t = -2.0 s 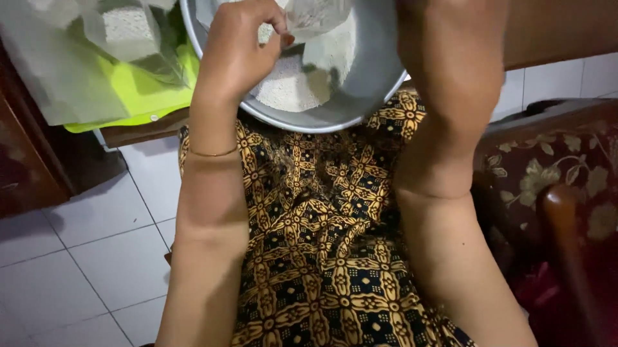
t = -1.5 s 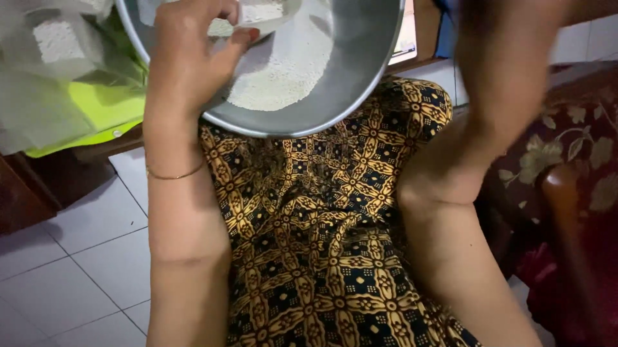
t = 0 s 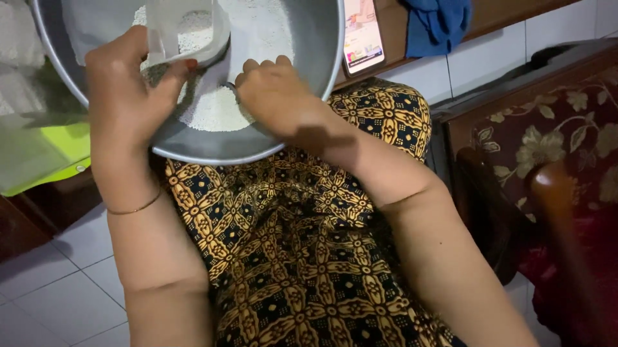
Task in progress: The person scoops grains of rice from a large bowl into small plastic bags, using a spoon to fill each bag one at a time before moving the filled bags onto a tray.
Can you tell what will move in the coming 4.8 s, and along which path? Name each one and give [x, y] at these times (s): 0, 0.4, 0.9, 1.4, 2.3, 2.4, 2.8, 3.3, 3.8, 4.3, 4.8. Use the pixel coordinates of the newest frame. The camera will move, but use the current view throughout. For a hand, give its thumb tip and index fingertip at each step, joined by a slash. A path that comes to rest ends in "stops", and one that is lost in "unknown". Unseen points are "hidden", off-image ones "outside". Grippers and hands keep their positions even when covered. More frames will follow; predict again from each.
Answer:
dark plastic spoon: [232, 87] [226, 85] [219, 81] [234, 77] [244, 64] [250, 66] [246, 64] [260, 30] outside [248, 55] [235, 84]
small clear plastic bag of rice: [189, 35] [181, 32] [176, 27] [188, 33] [191, 32] [198, 34] [202, 28] [187, 39] [186, 35] [189, 40] [188, 41]
left hand: [184, 61]/[173, 55] [181, 63]/[163, 58] [148, 69]/[151, 68] [152, 45]/[158, 44] [163, 30]/[175, 34] [171, 31]/[176, 39] [177, 31]/[178, 30] [167, 38]/[169, 36] [164, 37]/[166, 33] [167, 38]/[169, 36] [167, 45]/[168, 44]
right hand: [262, 103]/[266, 116] [266, 90]/[258, 102] [245, 88]/[252, 111] [262, 76]/[253, 74] [275, 61]/[264, 62] [285, 58]/[274, 65] [273, 63]/[265, 66] [297, 29]/[291, 24] outside [270, 61]/[264, 63] [251, 83]/[247, 80]

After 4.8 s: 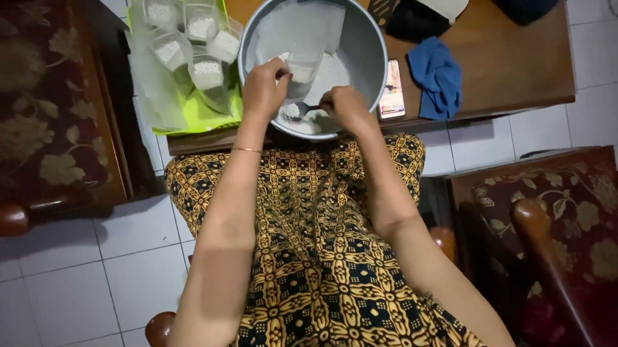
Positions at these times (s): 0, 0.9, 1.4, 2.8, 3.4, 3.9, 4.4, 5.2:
dark plastic spoon: [313, 108] [339, 41] [341, 97] [314, 107] [313, 104] [313, 101] stops
right hand: [324, 108]/[320, 108] [365, 39]/[360, 49] [355, 99]/[353, 101] [327, 114]/[324, 113] [325, 106]/[320, 105] stops

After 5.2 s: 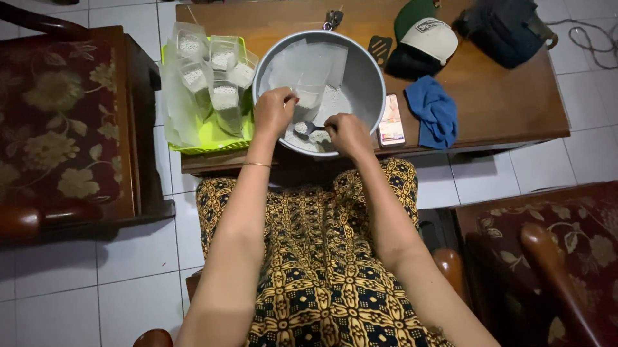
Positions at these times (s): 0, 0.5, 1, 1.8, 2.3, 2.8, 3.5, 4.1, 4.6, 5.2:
dark plastic spoon: [318, 127] [318, 128] [319, 128] [319, 126] [330, 125] [346, 82] [345, 122] [317, 131] [333, 121] [342, 68]
right hand: [330, 131]/[326, 130] [329, 131]/[326, 129] [330, 131]/[327, 130] [330, 130]/[327, 128] [341, 130]/[338, 126] [362, 87]/[358, 83] [357, 121]/[354, 120] [330, 134]/[325, 132] [345, 120]/[343, 119] [356, 68]/[356, 71]

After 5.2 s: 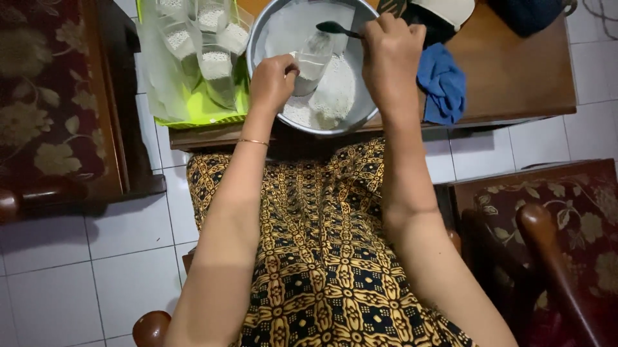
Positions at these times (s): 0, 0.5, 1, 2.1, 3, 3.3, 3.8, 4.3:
dark plastic spoon: [350, 33] [310, 40] [311, 41] [311, 38] [351, 49] [328, 98] [299, 85] [309, 103]
left hand: [292, 70]/[299, 73] [294, 74]/[297, 72] [327, 143]/[324, 130] [289, 93]/[268, 84] [296, 71]/[296, 76] [299, 66]/[301, 70] [299, 67]/[297, 66] [291, 65]/[293, 67]
right hand: [367, 33]/[366, 37] [325, 57]/[324, 54] [322, 63]/[321, 58] [322, 60]/[321, 43] [362, 73]/[351, 67] [349, 109]/[339, 104] [303, 96]/[295, 92] [331, 109]/[319, 107]

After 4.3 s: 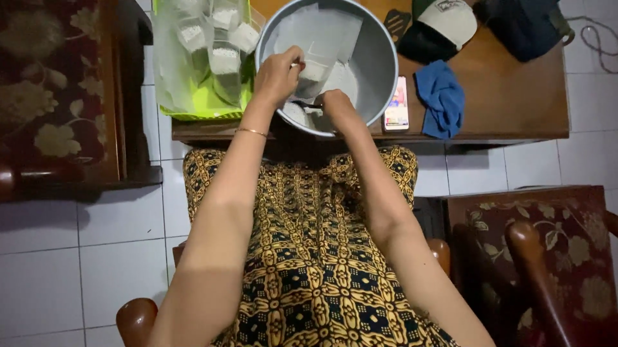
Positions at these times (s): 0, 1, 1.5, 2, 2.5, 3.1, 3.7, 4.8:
dark plastic spoon: [311, 105] [351, 59] [373, 64] [341, 101] [330, 114] [332, 109] [358, 46] [319, 114]
right hand: [332, 113]/[320, 110] [370, 69]/[364, 60] [386, 76]/[380, 67] [356, 109]/[350, 108] [342, 119]/[337, 119] [347, 111]/[340, 107] [377, 51]/[368, 47] [334, 118]/[328, 119]

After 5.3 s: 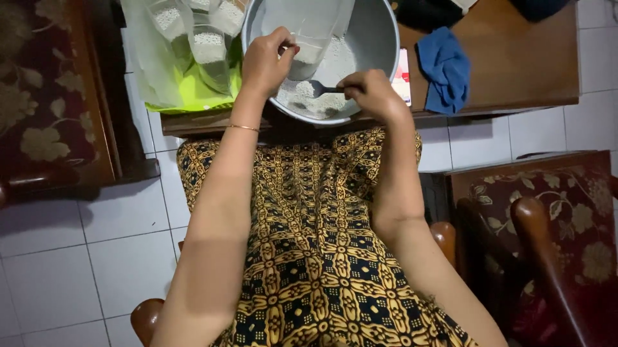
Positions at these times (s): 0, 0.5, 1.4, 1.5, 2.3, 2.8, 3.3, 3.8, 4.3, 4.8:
dark plastic spoon: [330, 90] [358, 33] [337, 83] [334, 81] [327, 92] [354, 59] [366, 20] [326, 84] [324, 98] [320, 99]
small clear plastic bag of rice: [306, 56] [307, 55] [306, 57] [306, 57] [307, 58] [305, 60] [307, 58] [316, 59] [332, 61] [332, 63]
left hand: [296, 47]/[291, 50] [298, 49]/[294, 51] [299, 49]/[295, 51] [299, 49]/[295, 50] [298, 50]/[296, 53] [297, 50]/[295, 53] [298, 50]/[295, 52] [305, 52]/[303, 54] [318, 57]/[314, 60] [317, 61]/[308, 64]
right hand: [347, 92]/[338, 88] [384, 44]/[369, 34] [359, 92]/[345, 86] [353, 92]/[339, 82] [342, 95]/[331, 89] [379, 64]/[368, 60] [390, 35]/[379, 24] [341, 103]/[334, 91] [340, 107]/[332, 108] [336, 104]/[331, 100]

